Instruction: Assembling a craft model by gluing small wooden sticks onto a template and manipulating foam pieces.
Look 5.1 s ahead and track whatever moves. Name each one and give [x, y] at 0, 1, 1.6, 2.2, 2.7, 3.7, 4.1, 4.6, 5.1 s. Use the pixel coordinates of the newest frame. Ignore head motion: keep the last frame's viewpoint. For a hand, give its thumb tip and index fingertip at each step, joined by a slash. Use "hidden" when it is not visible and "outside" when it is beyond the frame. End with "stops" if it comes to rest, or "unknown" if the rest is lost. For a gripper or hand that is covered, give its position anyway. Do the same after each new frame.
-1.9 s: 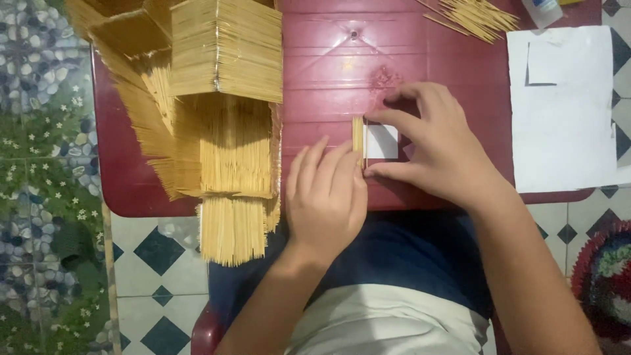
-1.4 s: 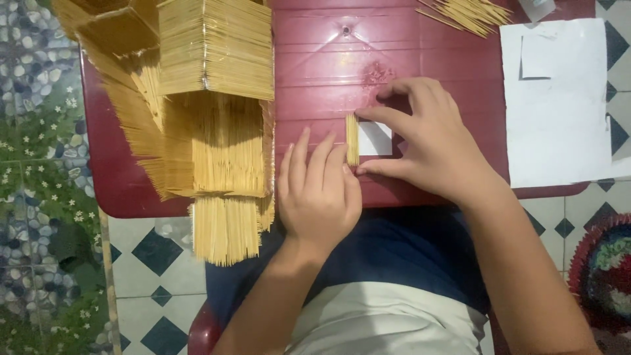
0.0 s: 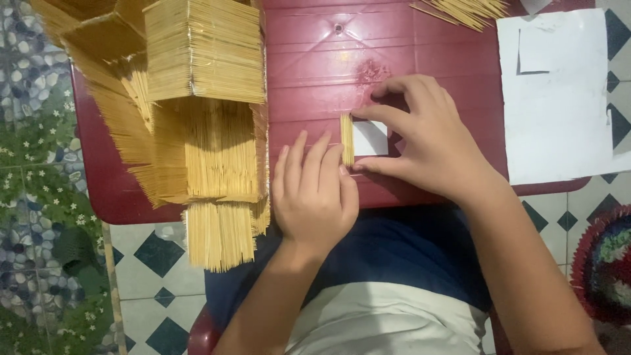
thin wooden toothpick: hidden hidden hidden hidden hidden hidden hidden [459, 27] [465, 54]
left hand: [338, 167]/[338, 146] [337, 167]/[339, 146] [320, 171]/[334, 142] [334, 173]/[323, 128] [337, 182]/[321, 146] [388, 269]/[393, 261] [388, 273]/[390, 271] [368, 265]/[392, 261] [357, 257]/[384, 259]
right hand: [354, 166]/[355, 114] [352, 168]/[356, 130] [356, 169]/[354, 110] [353, 169]/[349, 123] [358, 180]/[356, 113] [459, 5]/outside [465, 5]/[461, 4] [461, 28]/[459, 28] [474, 55]/[467, 49]

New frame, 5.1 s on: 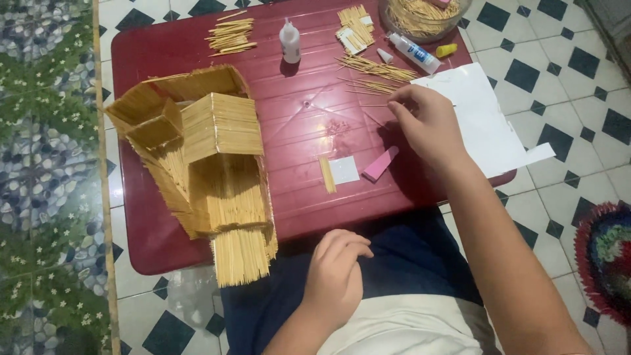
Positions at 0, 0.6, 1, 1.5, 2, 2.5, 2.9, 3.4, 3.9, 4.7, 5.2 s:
pink foam wedge: [379, 165] [379, 165] [379, 165] [378, 181] [365, 235] [363, 242] [376, 226] [366, 227] [355, 239] [357, 242] [369, 228]
thin wooden toothpick: [386, 104] [364, 227] [346, 236] [350, 233] [348, 244] [346, 244] [352, 236] [348, 237] [352, 234] [349, 232] [347, 232]
left hand: [348, 259]/[370, 256] [360, 245]/[364, 224] [352, 243]/[361, 246] [354, 243]/[365, 240] [353, 246]/[366, 244] [348, 250]/[363, 250] [345, 247]/[359, 254] [342, 246]/[355, 252] [344, 246]/[359, 254] [339, 245]/[356, 253] [339, 245]/[353, 253]
right hand: [391, 103]/[387, 101] [368, 242]/[371, 236] [387, 201]/[375, 195] [394, 200]/[386, 170] [380, 246]/[372, 234] [377, 252]/[362, 251] [393, 246]/[372, 230] [386, 240]/[366, 227] [377, 248]/[358, 240] [379, 249]/[357, 245] [388, 242]/[371, 232]

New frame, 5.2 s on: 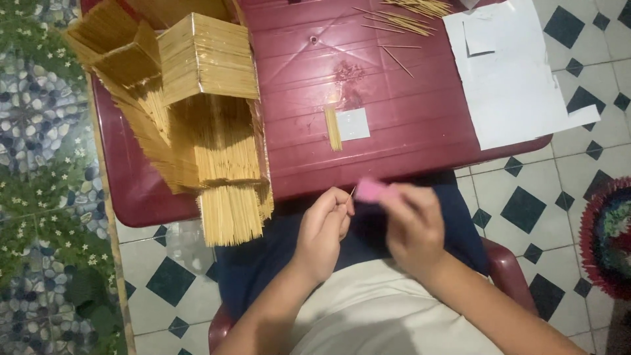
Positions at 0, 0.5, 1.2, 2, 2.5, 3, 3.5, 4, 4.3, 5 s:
pink foam wedge: [376, 191] [386, 170] [359, 199] [372, 194] [389, 174] [370, 179] [363, 194] [364, 201] [365, 197] [375, 176]
right hand: [395, 208]/[377, 196] [403, 192]/[392, 173] [371, 207]/[368, 188] [393, 205]/[381, 194] [391, 198]/[395, 182] [389, 201]/[378, 190] [386, 209]/[370, 198] [385, 212]/[368, 209] [387, 213]/[366, 206] [394, 197]/[378, 187]

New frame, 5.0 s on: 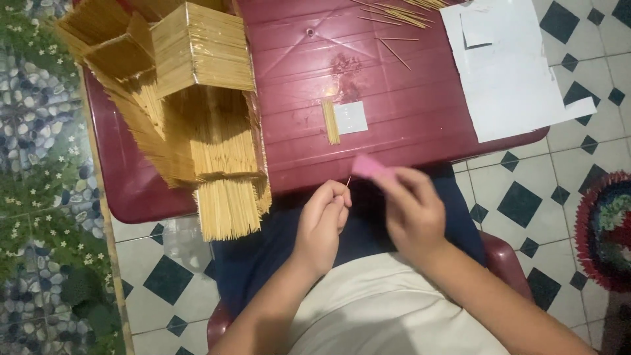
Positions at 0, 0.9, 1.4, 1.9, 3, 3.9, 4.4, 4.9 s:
pink foam wedge: [373, 169] [377, 177] [376, 170] [374, 170] [363, 178] [376, 169] [375, 172] [371, 175]
right hand: [392, 190]/[376, 180] [399, 191]/[380, 180] [397, 185]/[379, 173] [397, 188]/[382, 174] [389, 191]/[371, 176] [397, 184]/[382, 167] [398, 189]/[378, 176] [392, 199]/[380, 177]

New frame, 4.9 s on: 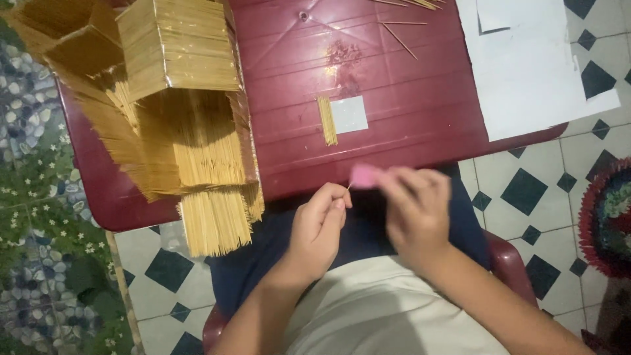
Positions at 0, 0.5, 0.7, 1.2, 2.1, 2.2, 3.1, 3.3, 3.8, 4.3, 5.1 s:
pink foam wedge: [370, 177] [370, 192] [383, 183] [379, 195] [385, 175] [372, 198] [362, 202] [398, 165] [380, 182] [398, 175] [370, 198]
thin wooden toothpick: [348, 188] [347, 200] [347, 201] [348, 204] [358, 195] [356, 203] [355, 193] [352, 199] [355, 208] [370, 199] [362, 190]
left hand: [336, 200]/[352, 210] [331, 194]/[346, 199] [342, 199]/[353, 207] [353, 207]/[353, 199] [357, 210]/[362, 201] [358, 214]/[361, 205] [358, 213]/[360, 199] [356, 212]/[356, 198] [363, 211]/[350, 212] [366, 212]/[369, 212] [351, 211]/[363, 205]
right hand: [392, 202]/[379, 181] [391, 199]/[387, 178] [399, 195]/[406, 168] [395, 201]/[399, 181] [409, 189]/[403, 164] [399, 208]/[389, 187] [393, 210]/[377, 189] [421, 186]/[415, 154] [402, 195]/[380, 179] [406, 194]/[390, 174] [380, 210]/[375, 191]

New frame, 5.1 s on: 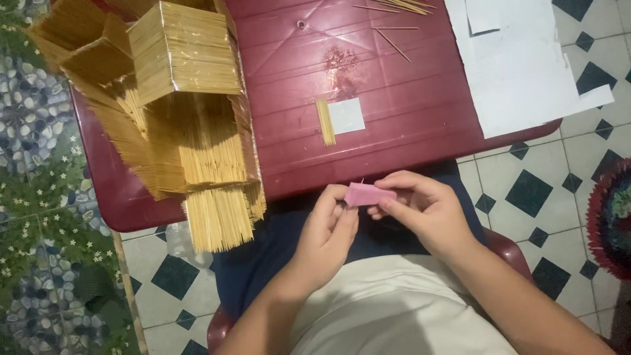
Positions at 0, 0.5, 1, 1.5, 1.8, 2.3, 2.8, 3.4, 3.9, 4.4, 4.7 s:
pink foam wedge: [369, 195] [381, 193] [388, 176] [368, 196] [369, 193] [383, 181] [385, 175] [393, 164] [374, 182] [364, 204] [365, 198]
right hand: [378, 207]/[373, 189] [388, 193]/[390, 180] [402, 177]/[403, 168] [378, 201]/[380, 168] [378, 195]/[378, 183] [397, 188]/[397, 172] [396, 183]/[397, 169] [401, 177]/[406, 167] [389, 188]/[392, 176] [377, 208]/[378, 195] [382, 203]/[379, 191]

